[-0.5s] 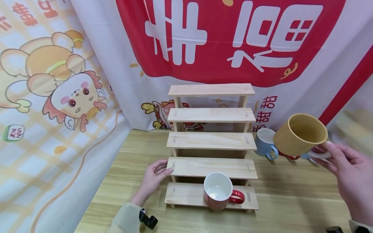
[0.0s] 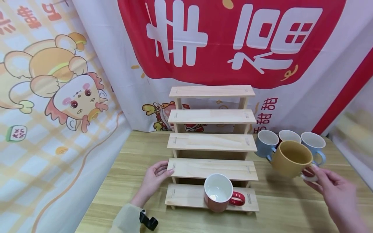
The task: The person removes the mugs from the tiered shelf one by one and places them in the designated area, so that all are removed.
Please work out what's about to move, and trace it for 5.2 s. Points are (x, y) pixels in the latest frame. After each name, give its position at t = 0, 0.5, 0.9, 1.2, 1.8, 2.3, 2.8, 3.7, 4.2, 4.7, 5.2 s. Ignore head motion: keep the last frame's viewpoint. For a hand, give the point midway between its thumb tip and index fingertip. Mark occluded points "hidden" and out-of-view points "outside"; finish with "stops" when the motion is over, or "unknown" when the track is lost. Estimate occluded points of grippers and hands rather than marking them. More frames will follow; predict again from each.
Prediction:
mustard yellow mug with white handle: (292, 159) (279, 169) (275, 169) stops
right hand: (306, 166) (291, 175) (286, 175) (284, 174) (280, 177) (285, 172) (258, 170) (230, 189) (230, 191) (231, 192) (234, 193)

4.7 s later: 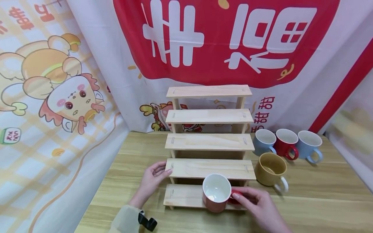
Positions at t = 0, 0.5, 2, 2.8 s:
red mug with white interior: (217, 193) (219, 194) (306, 148) hidden
right hand: (229, 192) (232, 193) (325, 157) unknown

